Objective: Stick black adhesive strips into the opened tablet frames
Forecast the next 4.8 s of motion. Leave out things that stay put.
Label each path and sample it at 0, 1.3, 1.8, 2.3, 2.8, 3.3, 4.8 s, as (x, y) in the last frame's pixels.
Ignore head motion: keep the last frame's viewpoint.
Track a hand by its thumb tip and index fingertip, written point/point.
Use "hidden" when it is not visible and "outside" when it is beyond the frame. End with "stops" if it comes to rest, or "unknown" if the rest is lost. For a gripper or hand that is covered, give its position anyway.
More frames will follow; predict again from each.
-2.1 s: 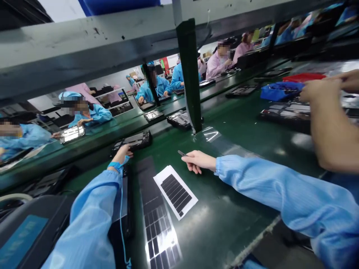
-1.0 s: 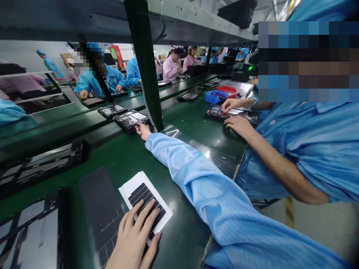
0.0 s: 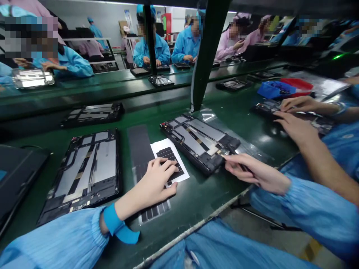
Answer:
black tweezers: hidden (193, 151) (199, 135) (197, 141) (197, 136) (197, 147) (157, 159)
left hand: (176, 183)/(180, 173) (169, 177)/(179, 172) (177, 160)/(181, 153) (174, 164)/(182, 159) (174, 163)/(182, 158) (175, 163)/(183, 162) (146, 179)/(149, 174)
right hand: (225, 156)/(233, 172) (178, 162)/(183, 162) (187, 137)/(194, 142) (186, 144)/(192, 148) (185, 138)/(193, 141) (186, 148)/(191, 153) (146, 170)/(150, 173)

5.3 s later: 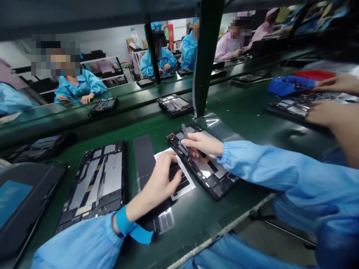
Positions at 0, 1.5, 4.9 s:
black tweezers: (186, 136) (183, 133) (258, 149)
opened tablet frame: (174, 105) (174, 105) (218, 156)
left hand: (178, 170)/(178, 164) (183, 182)/(192, 183) (182, 190)/(185, 176)
right hand: (181, 141)/(187, 145) (178, 136)/(180, 140) (248, 155)/(251, 159)

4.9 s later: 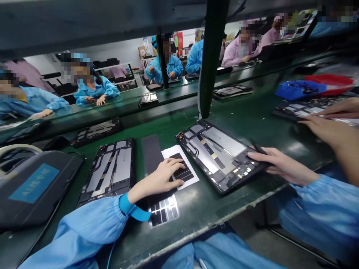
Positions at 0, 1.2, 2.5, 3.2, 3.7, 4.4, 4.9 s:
black tweezers: (258, 149) (209, 142) (192, 179) (177, 188) (195, 159) (206, 143) (191, 137)
opened tablet frame: (220, 155) (212, 157) stops
black adhesive strip: hidden hidden hidden (164, 207) (173, 191) (198, 160) hidden
left hand: (184, 182)/(187, 171) (184, 178)/(187, 170) (177, 168)/(181, 169) (161, 201)/(165, 186) (163, 200)/(163, 184) (181, 161)/(179, 165) (187, 166)/(186, 163)
right hand: (248, 154)/(252, 158) (195, 150)/(202, 153) (178, 189)/(180, 187) (164, 200)/(167, 203) (181, 171)/(181, 176) (200, 141)/(206, 146) (186, 141)/(191, 144)

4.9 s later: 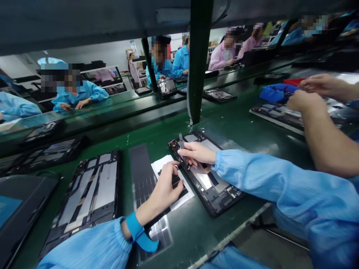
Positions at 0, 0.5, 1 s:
left hand: (180, 180)/(178, 177) (180, 183)/(179, 184) (182, 184)/(184, 187)

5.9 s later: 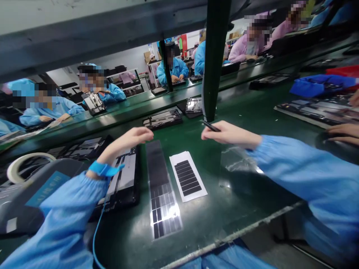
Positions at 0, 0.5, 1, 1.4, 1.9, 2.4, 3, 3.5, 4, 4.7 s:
black tweezers: (211, 127) hidden hidden hidden hidden (251, 144) (255, 134) (244, 138) (215, 172) (211, 172)
opened tablet frame: (195, 107) (193, 105) (190, 103) (171, 102) (175, 143) (216, 170) (236, 165) (218, 163) stops
left hand: (155, 136)/(156, 137) (192, 207)/(195, 188) (194, 203)/(195, 187) (192, 207)/(196, 189) (151, 141)/(154, 139) (190, 154)/(183, 151) (190, 148)/(193, 148) (191, 187)/(191, 178) (193, 189)/(197, 181) (194, 190)/(196, 182)
right hand: (203, 136)/(204, 140) (191, 108)/(193, 110) (191, 105)/(189, 109) (174, 104)/(175, 110) (200, 151)/(204, 156) (231, 143)/(225, 135) (234, 139)/(234, 142) (229, 133)/(226, 148) (205, 179)/(209, 183) (203, 182)/(206, 181)

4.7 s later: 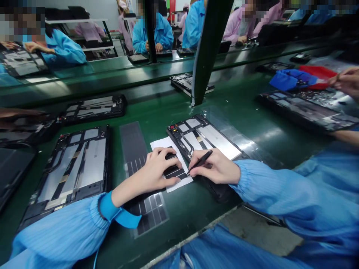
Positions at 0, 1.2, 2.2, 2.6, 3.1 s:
black tweezers: (200, 162) (207, 149) (145, 169) (145, 165) (186, 129)
left hand: (179, 180)/(181, 171) (181, 168)/(187, 169) (137, 189)/(140, 181) (135, 187)/(139, 180) (182, 167)/(182, 163)
right hand: (190, 173)/(193, 171) (194, 150)/(198, 155) (133, 183)/(138, 182) (130, 176)/(140, 175) (179, 133)/(185, 138)

